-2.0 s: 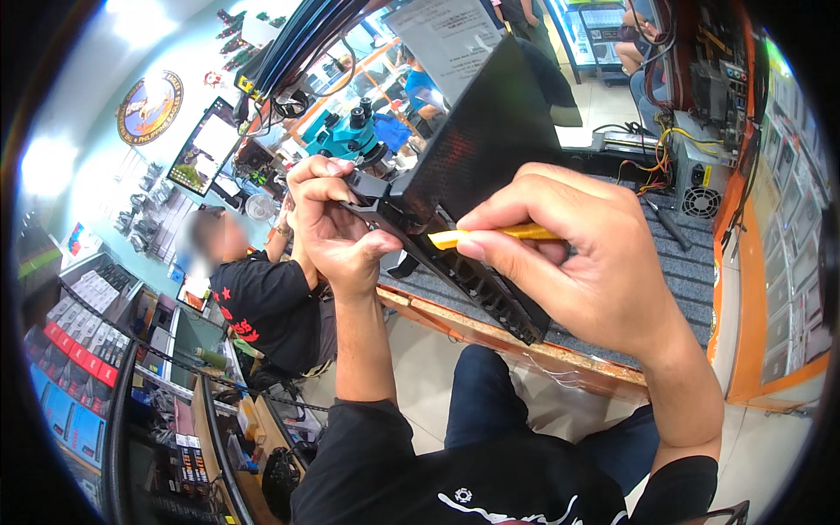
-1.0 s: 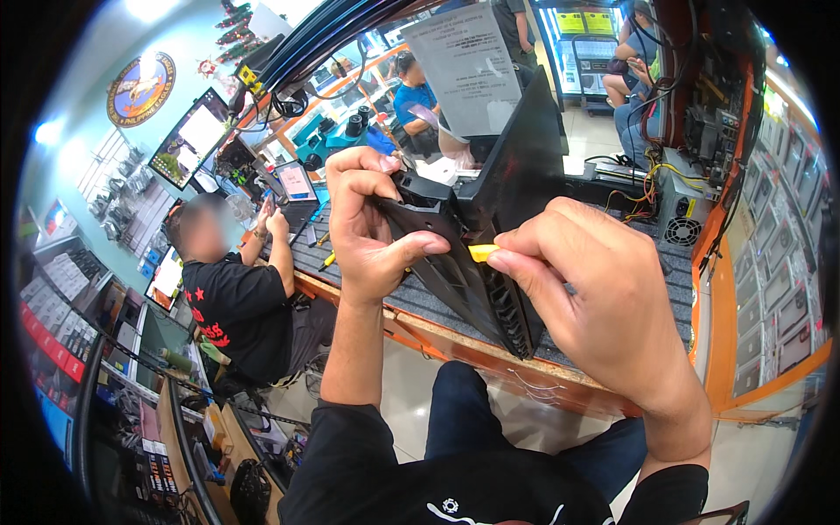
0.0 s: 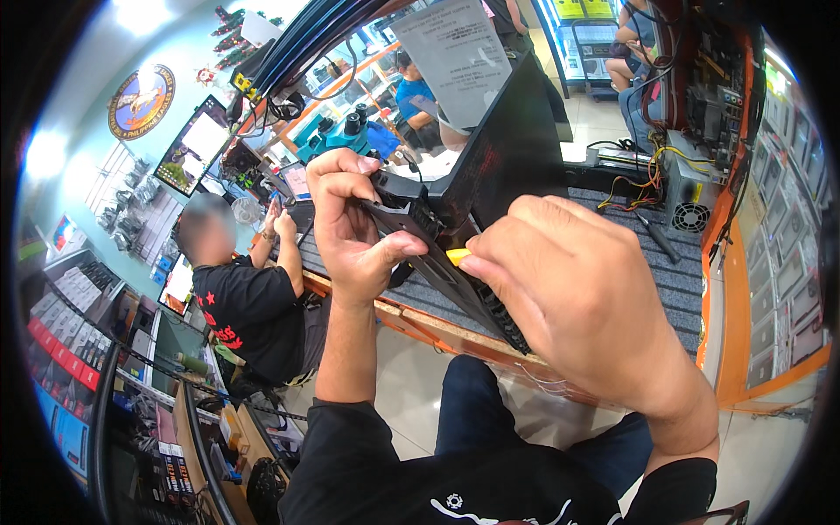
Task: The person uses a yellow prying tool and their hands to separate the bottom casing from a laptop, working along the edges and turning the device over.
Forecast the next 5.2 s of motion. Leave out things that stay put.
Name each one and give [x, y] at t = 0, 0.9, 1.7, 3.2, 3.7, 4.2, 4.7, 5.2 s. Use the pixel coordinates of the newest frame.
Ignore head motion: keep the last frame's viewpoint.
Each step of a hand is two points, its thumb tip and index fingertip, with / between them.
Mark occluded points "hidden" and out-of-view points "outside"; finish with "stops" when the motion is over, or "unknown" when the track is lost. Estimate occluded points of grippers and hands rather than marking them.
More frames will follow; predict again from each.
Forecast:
yellow prying tool: [461, 256] [470, 269] [478, 276] [510, 277] [551, 304] [490, 320] [512, 302] [508, 330]
left hand: [435, 259]/[368, 194] [432, 256]/[368, 193] [433, 251]/[369, 192] [445, 228]/[382, 181] [442, 236]/[376, 186] [446, 239]/[378, 188] [444, 247]/[379, 191] [436, 249]/[372, 190]
right hand: [484, 261]/[497, 251] [496, 286]/[505, 276] [500, 292]/[514, 285] [511, 283]/[511, 277] [502, 309]/[516, 286] [452, 297]/[471, 275] [462, 293]/[476, 278] [464, 312]/[477, 291]

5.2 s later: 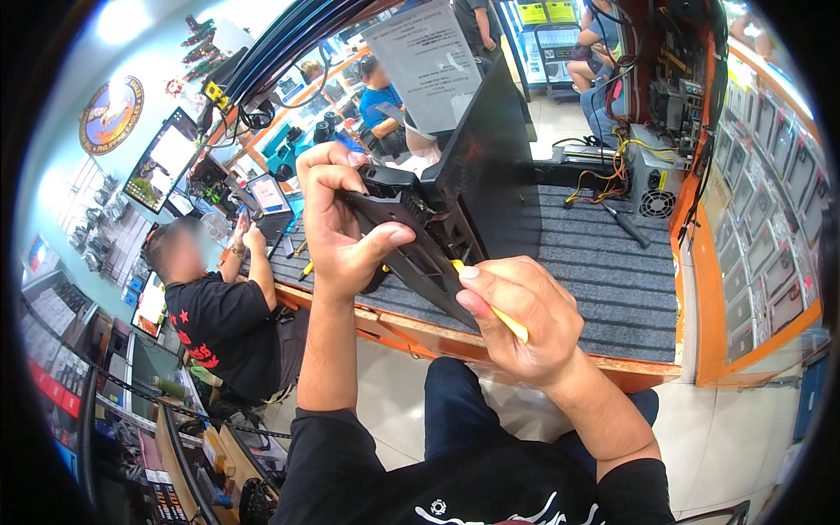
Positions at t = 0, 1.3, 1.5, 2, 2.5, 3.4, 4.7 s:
black laptop: [453, 207] [451, 203] [453, 203] [459, 200] [445, 202] [426, 207] [447, 204]
yellow prying tool: [499, 312] [505, 305] [504, 305] [545, 292] [500, 243] [439, 177] [514, 224]
left hand: [423, 240]/[357, 187] [422, 241]/[356, 187] [421, 242]/[356, 187] [413, 241]/[343, 185] [422, 241]/[397, 167] [386, 207]/[383, 157] [427, 245]/[404, 176]
right hand: [453, 300]/[467, 275] [453, 299]/[469, 275] [453, 298]/[471, 276] [500, 294]/[514, 274] [437, 256]/[469, 212] [424, 225]/[430, 164] [467, 259]/[482, 206]

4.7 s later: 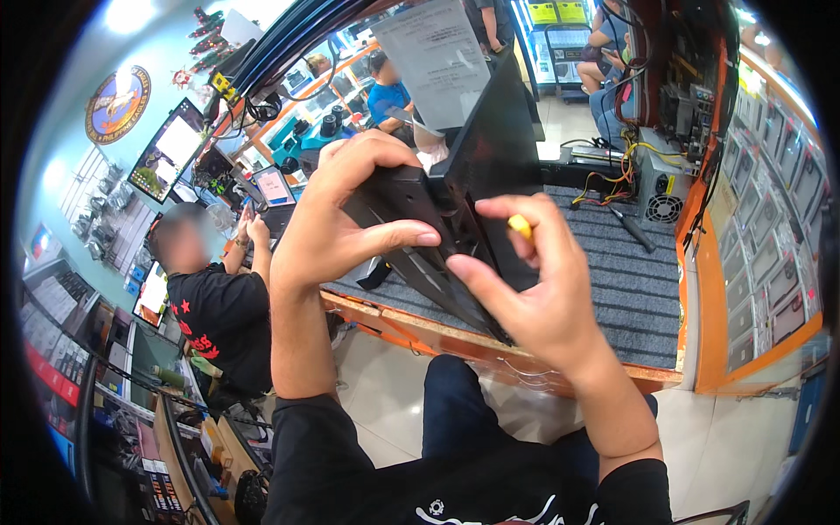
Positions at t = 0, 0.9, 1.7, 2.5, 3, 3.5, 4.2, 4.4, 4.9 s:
black laptop: [453, 203] [477, 232] [467, 231] [457, 228] [490, 224] [421, 238] [402, 241] [426, 232] [429, 233]
yellow prying tool: [521, 226] [561, 302] [564, 302] [558, 304] [557, 289] [490, 158] [505, 153] [508, 153] [492, 159]
left hand: [432, 244]/[411, 173] [419, 238]/[336, 139] [385, 223]/[331, 133] [387, 212]/[307, 138] [448, 249]/[378, 145] [330, 197]/[296, 161] [353, 199]/[320, 151] [421, 249]/[383, 169] [430, 246]/[371, 178]
right hand: [472, 259]/[489, 207] [559, 305]/[558, 299] [564, 305]/[562, 300] [560, 307]/[561, 304] [549, 294]/[548, 284] [471, 192]/[451, 147] [481, 186]/[465, 158] [479, 186]/[462, 158] [462, 194]/[455, 165]

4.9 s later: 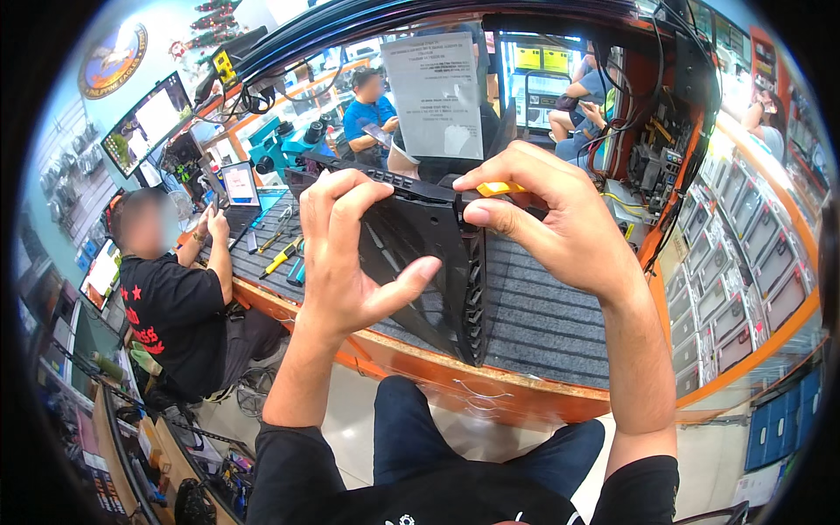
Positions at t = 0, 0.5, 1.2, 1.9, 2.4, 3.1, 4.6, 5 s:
black laptop: [433, 247] [448, 238] [449, 235] [453, 239] [453, 239] [469, 226] [469, 228] [454, 225]
yellow prying tool: [503, 189] [519, 224] [515, 225] [510, 223] [507, 222] [518, 251] [516, 304] [505, 274]
left hand: [423, 261]/[387, 187] [447, 263]/[391, 191] [447, 270]/[392, 196] [436, 289]/[381, 203] [439, 291]/[379, 201] [432, 298]/[371, 198] [428, 294]/[378, 188] [427, 245]/[391, 197]
right hand: [472, 215]/[468, 189] [506, 233]/[500, 219] [495, 240]/[490, 224] [489, 234]/[486, 218] [489, 235]/[490, 221] [508, 266]/[501, 251] [501, 315]/[507, 295] [442, 282]/[477, 229]

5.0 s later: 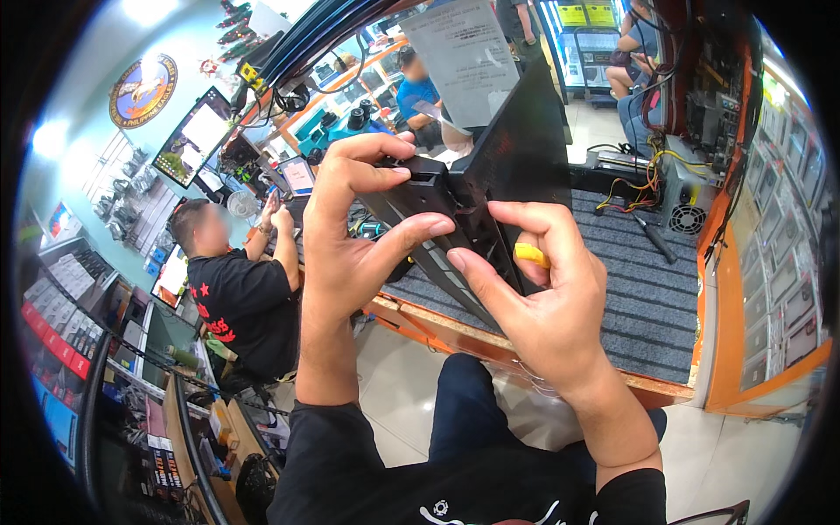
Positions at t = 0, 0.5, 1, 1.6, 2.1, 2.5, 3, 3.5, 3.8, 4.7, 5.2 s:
black laptop: [470, 203] [458, 218] [460, 214] [462, 214] [485, 212] [455, 230] [420, 234] [437, 233] [440, 229] [437, 231] [443, 235]
yellow prying tool: [532, 255] [541, 236] [540, 235] [524, 248] [543, 202] [512, 176] [523, 176] [529, 173] [526, 174] [519, 176] [528, 170]
left hand: [445, 227]/[396, 182] [432, 206]/[403, 180] [444, 217]/[443, 162] [459, 239]/[444, 166] [508, 251]/[441, 143] [424, 224]/[354, 152] [373, 201]/[317, 156] [313, 173]/[328, 162] [415, 216]/[354, 141] [372, 195]/[336, 152] [439, 214]/[375, 160]
right hand: [461, 266]/[496, 206] [471, 249]/[502, 207] [471, 251]/[505, 208] [472, 265]/[511, 229] [541, 223]/[521, 192] [498, 217]/[469, 156] [490, 216]/[473, 157] [496, 212]/[476, 155] [491, 210]/[479, 157] [483, 212]/[471, 156] [492, 213]/[471, 154]

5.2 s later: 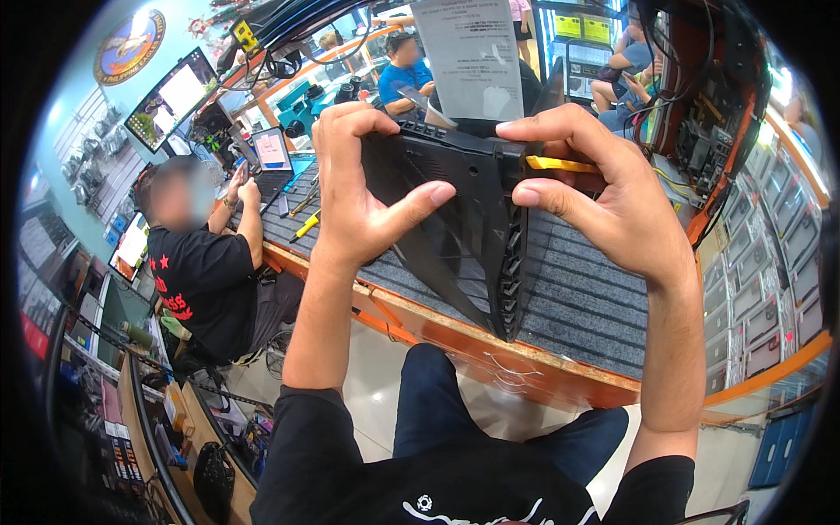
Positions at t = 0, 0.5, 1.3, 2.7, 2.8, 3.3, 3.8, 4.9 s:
black laptop: [459, 217] [486, 211] [490, 206] [484, 207] [484, 207] [484, 205] [478, 208] [496, 209]
yellow prying tool: [562, 164] [558, 155] [576, 184] [532, 199] [531, 199] [533, 196] [533, 189] [567, 192]
left hand: [450, 195]/[391, 129] [464, 199]/[385, 134] [466, 217]/[388, 128] [445, 166]/[392, 128] [445, 166]/[393, 128] [447, 165]/[394, 127] [444, 161]/[398, 122] [496, 177]/[458, 147]
right hand: [520, 200]/[506, 138] [537, 180]/[511, 134] [544, 199]/[547, 185] [545, 199]/[552, 190] [547, 198]/[552, 189] [552, 197]/[559, 192] [554, 190]/[560, 184] [547, 201]/[552, 195]

